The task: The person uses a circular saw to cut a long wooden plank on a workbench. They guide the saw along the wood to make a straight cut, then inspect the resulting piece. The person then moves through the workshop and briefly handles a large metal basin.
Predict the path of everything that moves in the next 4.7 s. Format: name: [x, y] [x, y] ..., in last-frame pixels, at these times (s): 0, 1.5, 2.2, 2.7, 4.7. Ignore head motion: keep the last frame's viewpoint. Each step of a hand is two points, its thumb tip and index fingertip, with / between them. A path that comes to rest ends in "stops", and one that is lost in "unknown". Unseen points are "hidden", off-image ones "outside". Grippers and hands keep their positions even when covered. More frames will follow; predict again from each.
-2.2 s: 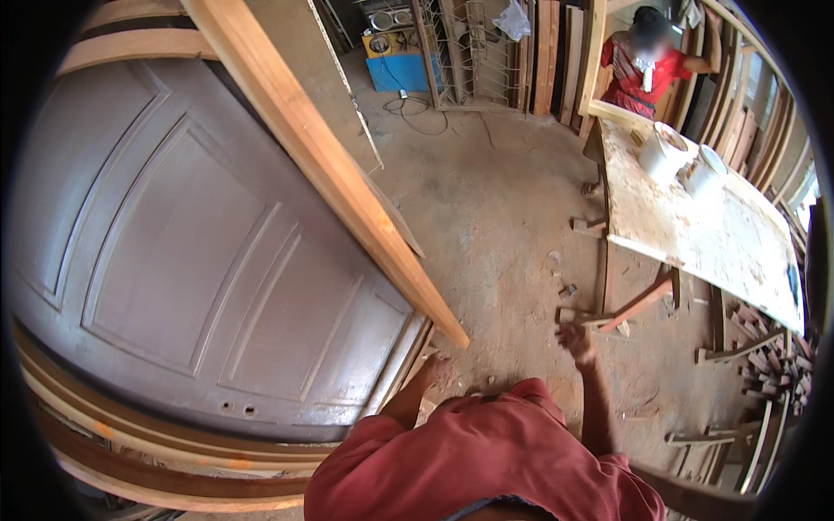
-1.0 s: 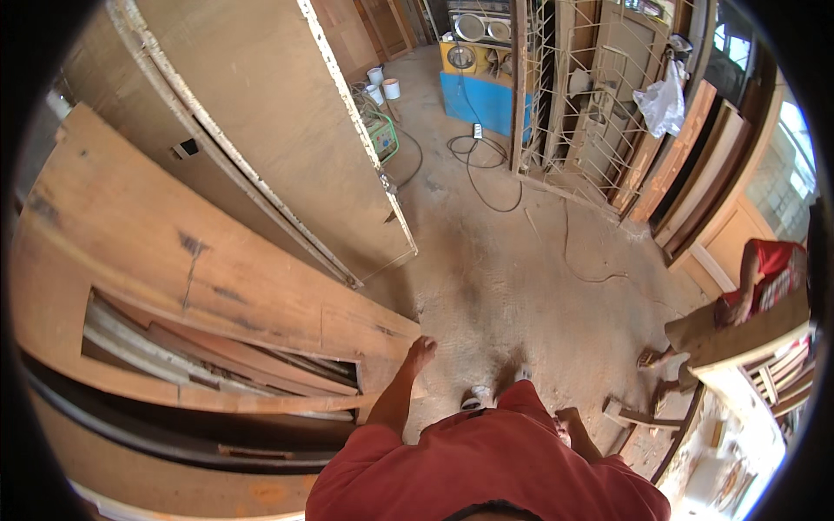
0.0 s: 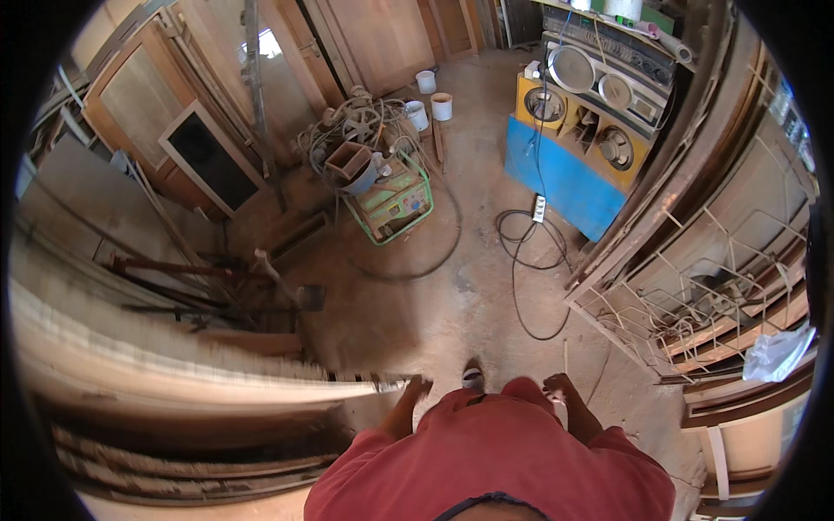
left hand: [434, 382]/[429, 389] [409, 111]/[409, 111] [442, 103]/[440, 106] [458, 73]/[456, 76] [574, 55]/[573, 59]
right hand: [544, 388]/[544, 389] [510, 161]/[512, 166] [491, 80]/[492, 85] [525, 95]/[524, 97] [612, 78]/[612, 82]

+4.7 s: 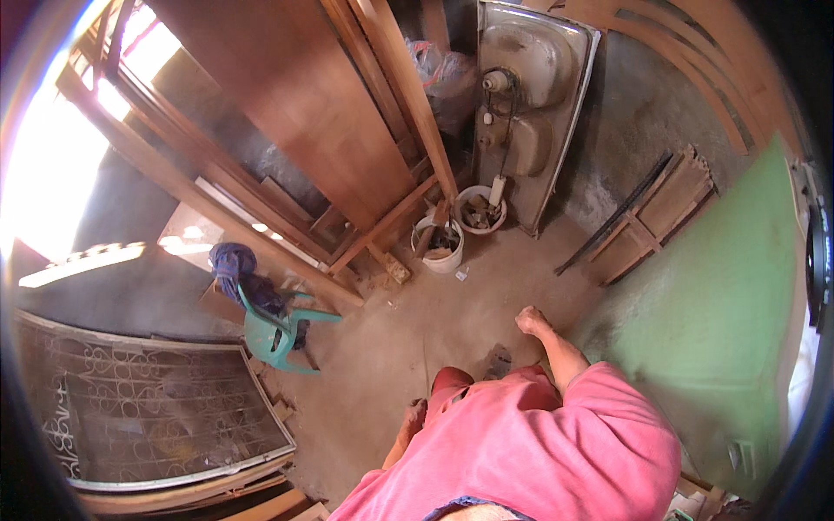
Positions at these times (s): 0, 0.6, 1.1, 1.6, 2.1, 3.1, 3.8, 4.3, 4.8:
large metal double-basin sink: [524, 107] [524, 107] [524, 107] [526, 108] [477, 116] [477, 120] [490, 100] [498, 97] [500, 94]
left hand: [431, 394]/[431, 394] [444, 262]/[443, 266] [538, 46]/[535, 31] [578, 34]/[578, 15] [550, 21]/[543, 10] [506, 14]/[499, 3] [501, 13]/[495, 3] stops
right hand: [526, 319]/[530, 322] [567, 316]/[568, 321] [580, 296]/[585, 295] [589, 287]/[591, 285] [581, 238]/[583, 239] [556, 185]/[556, 185] [544, 181]/[545, 181] [537, 185]/[538, 185] [535, 188]/[537, 188]

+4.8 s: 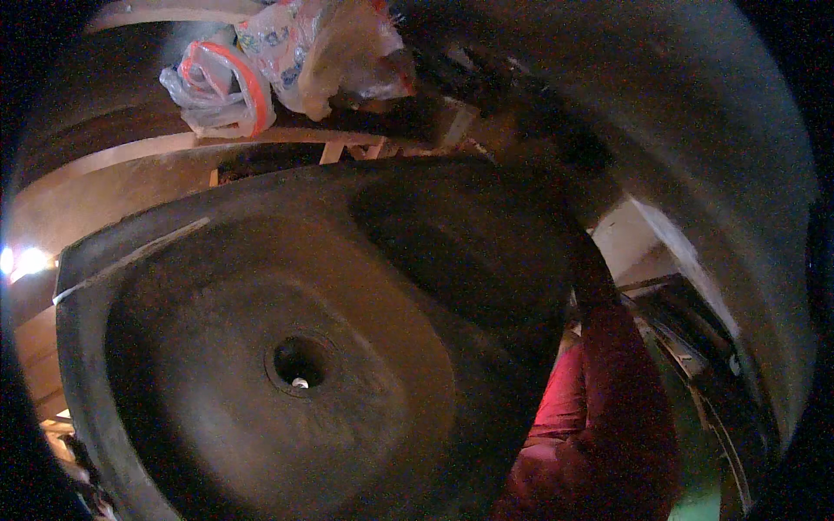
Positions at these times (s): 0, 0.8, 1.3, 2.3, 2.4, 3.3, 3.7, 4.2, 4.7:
large metal double-basin sink: [332, 339] outside outside outside outside hidden hidden hidden hidden
dark short-handled sledgehammer: hidden [617, 302] [602, 340] [491, 406] [479, 406] [478, 503] [487, 511] [492, 520] [539, 517]
left hand: [134, 505]/[74, 444] outside/[113, 484] unknown
right hand: [556, 199]/[559, 197] [616, 306]/[623, 296] [610, 348]/[616, 346] [485, 411]/[490, 413] [472, 414]/[476, 413] [440, 507]/[445, 503] [484, 506]/[488, 502] [489, 517]/[489, 516] [537, 513]/[535, 511]

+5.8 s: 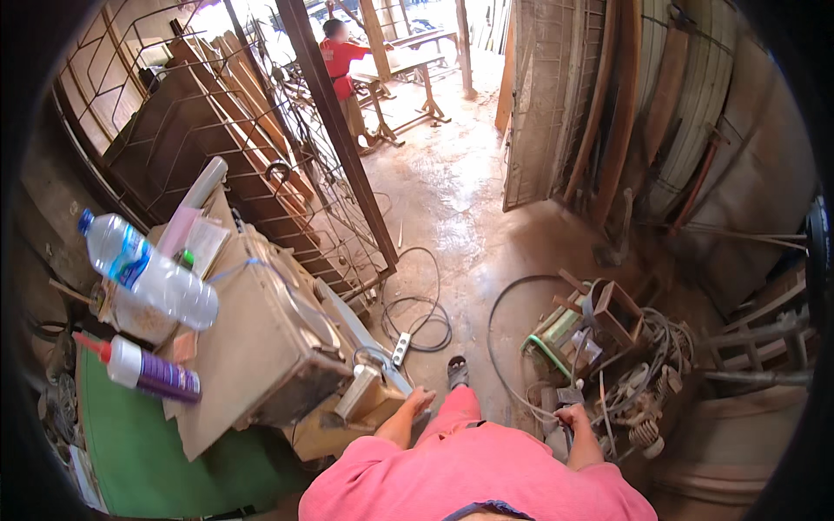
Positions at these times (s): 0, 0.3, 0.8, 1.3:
dark short-handled sledgehammer: [569, 401] [557, 365] [549, 291] [538, 233]
left hand: [438, 392]/[434, 398] [436, 370]/[428, 376] [444, 282]/[442, 288] [426, 253]/[426, 258]
right hand: [553, 416]/[558, 420] [542, 374]/[544, 383] [537, 312]/[540, 319] [535, 246]/[541, 247]

